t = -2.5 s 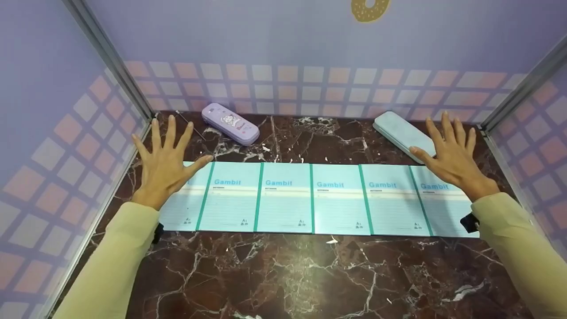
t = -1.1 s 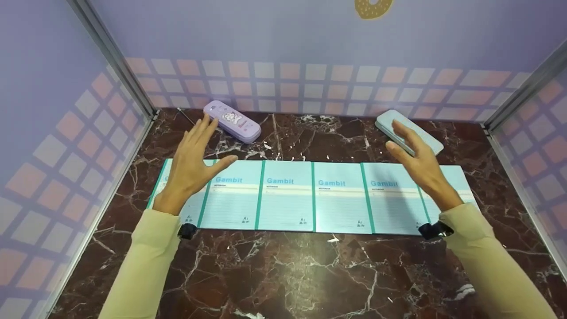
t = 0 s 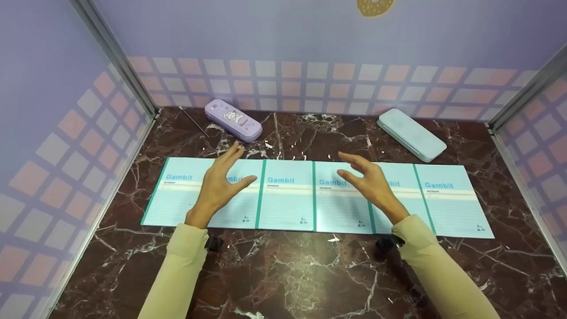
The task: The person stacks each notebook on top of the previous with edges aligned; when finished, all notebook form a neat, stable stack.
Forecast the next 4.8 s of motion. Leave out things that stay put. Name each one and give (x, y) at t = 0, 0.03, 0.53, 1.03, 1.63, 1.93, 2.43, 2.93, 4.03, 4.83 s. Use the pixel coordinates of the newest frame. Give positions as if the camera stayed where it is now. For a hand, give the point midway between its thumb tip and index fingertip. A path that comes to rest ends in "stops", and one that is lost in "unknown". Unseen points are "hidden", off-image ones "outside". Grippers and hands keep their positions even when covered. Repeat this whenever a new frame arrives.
light blue Gambit notebook: (287, 195) (287, 195) (287, 195) (287, 195) (287, 195) (287, 195) (287, 196) (286, 198) (285, 208) (285, 213)
left hand: (246, 159) (247, 160) (254, 170) (262, 179) (266, 188) (266, 191) unknown
right hand: (336, 160) (335, 161) (318, 171) (307, 180) (305, 187) (305, 188) (305, 189) (305, 192) (306, 203) (307, 215)

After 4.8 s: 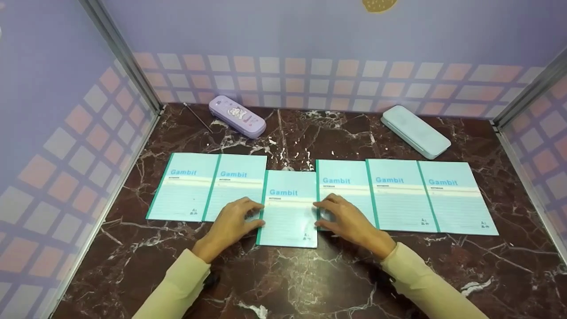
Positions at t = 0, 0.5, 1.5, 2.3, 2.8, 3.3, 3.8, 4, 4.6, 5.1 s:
light blue Gambit notebook: (289, 208) (289, 209) (289, 208) (291, 205) (292, 199) (299, 184) (318, 179) (325, 180) (340, 187) (344, 193)
left hand: (262, 212) (259, 226) (257, 224) (262, 212) (266, 211) (271, 202) (289, 200) (296, 200) (312, 205) (317, 207)
right hand: (311, 211) (308, 229) (305, 229) (310, 223) (315, 215) (323, 203) (342, 200) (348, 200) (362, 205) (367, 210)

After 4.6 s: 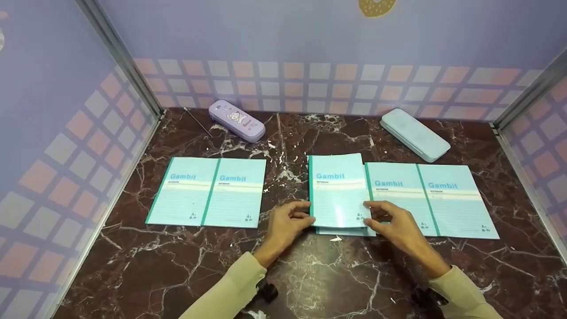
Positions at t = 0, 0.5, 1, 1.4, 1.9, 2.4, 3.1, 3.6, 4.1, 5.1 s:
light blue Gambit notebook: (338, 191) (342, 196) (343, 197) (343, 198) (343, 198) (343, 197) (339, 199) (336, 199) (335, 200) (323, 189)
left hand: (310, 209) (316, 211) (317, 213) (317, 214) (318, 215) (317, 214) (313, 215) (309, 219) (308, 222) (297, 209)
right hand: (361, 209) (366, 214) (365, 216) (365, 218) (364, 216) (364, 216) (360, 218) (357, 223) (358, 225) (346, 211)

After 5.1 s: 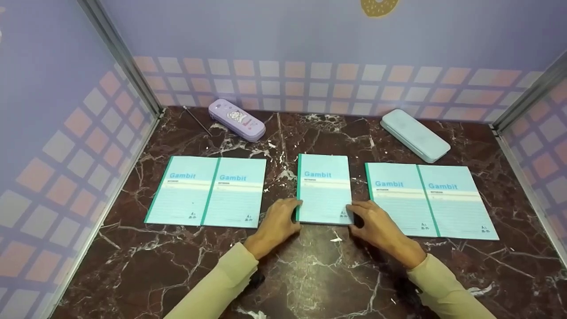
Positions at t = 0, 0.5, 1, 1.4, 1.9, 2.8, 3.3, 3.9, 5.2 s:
left hand: (297, 209) (294, 204) (294, 202) (296, 202) (288, 198) (231, 191) (216, 197) (213, 203) (209, 201)
right hand: (346, 212) (345, 206) (345, 204) (346, 203) (338, 194) (277, 192) (262, 199) (257, 202) (260, 206)

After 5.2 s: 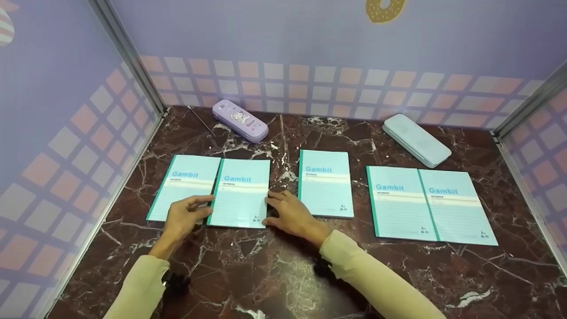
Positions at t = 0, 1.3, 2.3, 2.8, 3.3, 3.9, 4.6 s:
light blue Gambit notebook: (239, 193) (248, 188) (283, 174) (304, 175) (317, 176) (325, 179) (325, 181)
left hand: (211, 200) (218, 196) (253, 187) (275, 185) (288, 186) (298, 191) (300, 195)
right hand: (261, 206) (271, 199) (305, 187) (326, 190) (337, 191) (346, 192) (345, 199)

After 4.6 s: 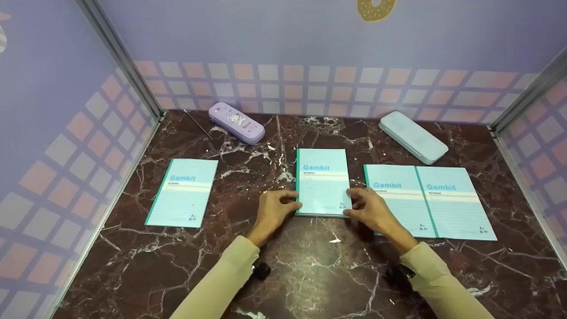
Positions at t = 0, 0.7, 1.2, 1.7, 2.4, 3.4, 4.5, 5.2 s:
left hand: (298, 196) (295, 204) (295, 205) (295, 205) (304, 198) (359, 207) (377, 220) (373, 211)
right hand: (342, 198) (343, 202) (344, 203) (345, 203) (350, 203) (405, 202) (413, 211) (410, 212)

